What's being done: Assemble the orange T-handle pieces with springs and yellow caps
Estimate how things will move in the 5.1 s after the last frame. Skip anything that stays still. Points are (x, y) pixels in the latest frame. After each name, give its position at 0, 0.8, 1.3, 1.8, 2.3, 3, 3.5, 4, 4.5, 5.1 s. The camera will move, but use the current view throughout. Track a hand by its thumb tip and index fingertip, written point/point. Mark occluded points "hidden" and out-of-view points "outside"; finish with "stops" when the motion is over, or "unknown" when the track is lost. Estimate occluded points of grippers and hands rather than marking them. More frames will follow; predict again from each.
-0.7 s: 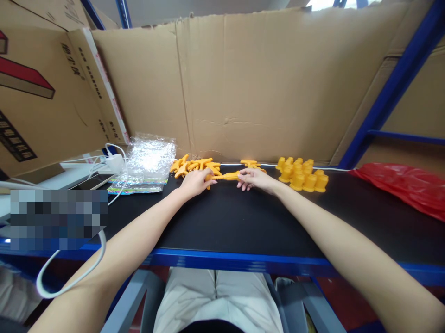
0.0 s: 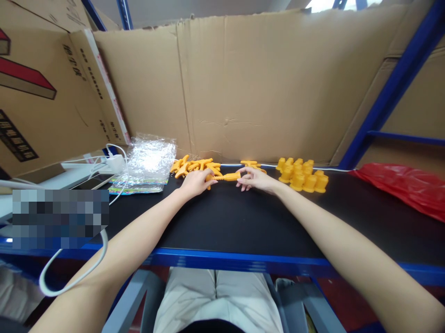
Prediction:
orange corkscrew with yellow cap: (227, 177) (226, 177) (226, 177) (226, 177) (226, 178) (226, 178) (229, 169) (252, 157) (246, 163) (246, 165)
left hand: (216, 181)/(212, 176) (216, 181)/(213, 176) (216, 181)/(213, 176) (216, 184)/(213, 176) (217, 184)/(214, 177) (216, 183)/(213, 176) (217, 178)/(214, 164) (212, 177)/(214, 170) (213, 178)/(214, 175) (213, 179)/(215, 177)
right hand: (236, 181)/(237, 175) (235, 174)/(236, 182) (235, 180)/(236, 178) (234, 176)/(237, 181) (235, 171)/(239, 184) (236, 177)/(235, 178) (242, 167)/(243, 168) (254, 163)/(258, 157) (248, 173)/(245, 166) (246, 175)/(244, 168)

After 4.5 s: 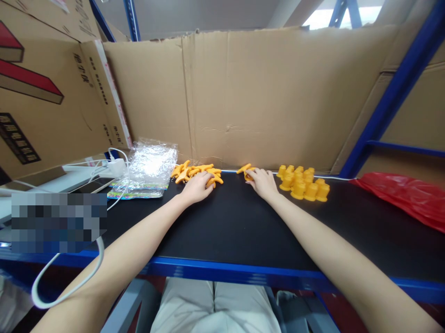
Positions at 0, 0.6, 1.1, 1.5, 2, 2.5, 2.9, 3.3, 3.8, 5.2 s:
orange T-handle corkscrew: hidden hidden hidden hidden hidden (215, 179) (214, 181) (218, 189) (224, 192) (226, 194)
yellow plastic cap: (285, 184) (285, 184) (285, 184) (285, 184) (285, 184) hidden hidden hidden (244, 190) (244, 189)
left hand: (213, 184)/(215, 181) (213, 185)/(215, 183) (213, 185)/(215, 184) (214, 187)/(216, 179) (213, 189)/(216, 179) (212, 188)/(214, 182) (206, 183)/(211, 184) (211, 187)/(221, 186) (215, 192)/(228, 189) (223, 197)/(228, 190)
right hand: (248, 180)/(246, 173) (247, 182)/(244, 175) (249, 182)/(248, 174) (250, 181)/(254, 170) (251, 183)/(256, 173) (272, 171)/(273, 167) (276, 179)/(274, 177) (254, 187)/(248, 183) (247, 190)/(242, 187) (244, 193)/(243, 188)

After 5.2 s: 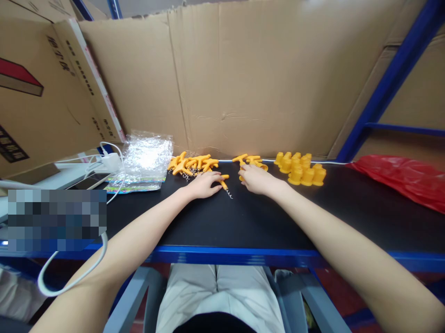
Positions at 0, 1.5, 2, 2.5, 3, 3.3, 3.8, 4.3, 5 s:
orange T-handle corkscrew: (224, 183) (214, 171) (213, 172) stops
yellow plastic cap: (241, 178) (245, 170) (241, 174) (239, 173) (241, 174) (242, 172) (234, 171) stops
left hand: (221, 186)/(226, 180) (209, 178)/(206, 171) (211, 178)/(207, 171) (209, 178)/(208, 171) (209, 178)/(208, 170) (209, 177)/(209, 170) (213, 176)/(212, 169) (210, 178)/(211, 170) (210, 178)/(210, 173)
right hand: (242, 182)/(241, 177) (243, 177)/(248, 167) (242, 178)/(243, 176) (244, 177)/(241, 172) (243, 177)/(243, 174) (246, 175)/(245, 172) (235, 175)/(231, 169) (235, 177)/(233, 168) (235, 172)/(235, 170)

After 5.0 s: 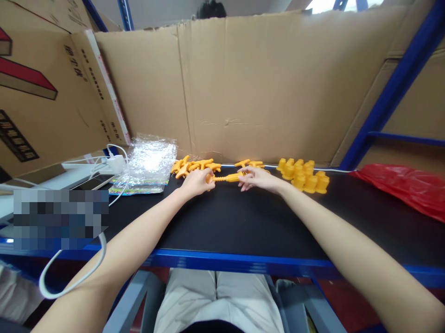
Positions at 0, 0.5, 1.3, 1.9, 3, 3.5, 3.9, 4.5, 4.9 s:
orange T-handle corkscrew: (216, 179) (216, 177) (216, 177) (215, 177) (215, 175) (215, 176) (215, 176) (239, 155) (241, 163)
yellow plastic cap: (235, 178) (236, 176) (234, 177) (233, 176) (230, 174) (230, 175) (231, 175) (254, 161) (242, 171)
left hand: (212, 182)/(212, 177) (213, 181)/(213, 174) (212, 181)/(212, 175) (212, 181)/(212, 175) (211, 180)/(209, 174) (214, 182)/(210, 174) (214, 182)/(211, 173) (211, 178)/(214, 163) (213, 181)/(215, 172)
right hand: (237, 177)/(238, 175) (241, 165)/(242, 185) (238, 166)/(241, 185) (237, 174)/(239, 180) (235, 180)/(234, 171) (235, 181)/(233, 172) (235, 181)/(234, 174) (254, 166)/(254, 157) (246, 173)/(242, 169)

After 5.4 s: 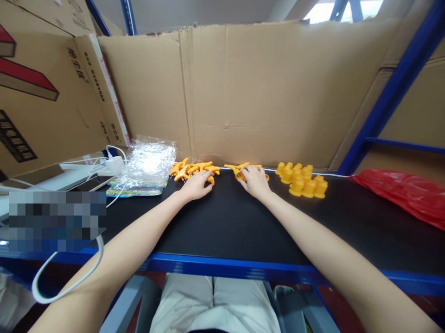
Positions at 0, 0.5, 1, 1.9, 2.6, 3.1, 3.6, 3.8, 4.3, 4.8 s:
right hand: (241, 178)/(240, 173) (244, 178)/(242, 175) (242, 178)/(241, 172) (242, 174)/(242, 175) (246, 180)/(243, 178) (242, 178)/(240, 177) (247, 181)/(253, 170) (247, 181)/(251, 170) (241, 181)/(237, 169) (238, 182)/(232, 175)

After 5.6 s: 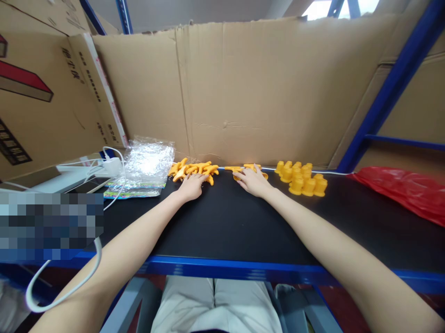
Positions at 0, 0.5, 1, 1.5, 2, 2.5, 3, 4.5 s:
orange T-handle corkscrew: (179, 174) (179, 174) (178, 179) (178, 186) hidden hidden hidden (186, 172)
left hand: (198, 185)/(210, 178) (197, 187)/(211, 181) (206, 180)/(209, 175) (204, 179)/(210, 176) (205, 173)/(202, 171) (205, 173)/(199, 176) (206, 172)/(200, 180) (189, 178)/(188, 175)
right hand: (238, 181)/(234, 175) (239, 180)/(234, 174) (239, 180)/(234, 174) (239, 180)/(234, 174) (228, 185)/(221, 180) (227, 187)/(222, 185) (220, 192)/(213, 183) (213, 187)/(208, 179)

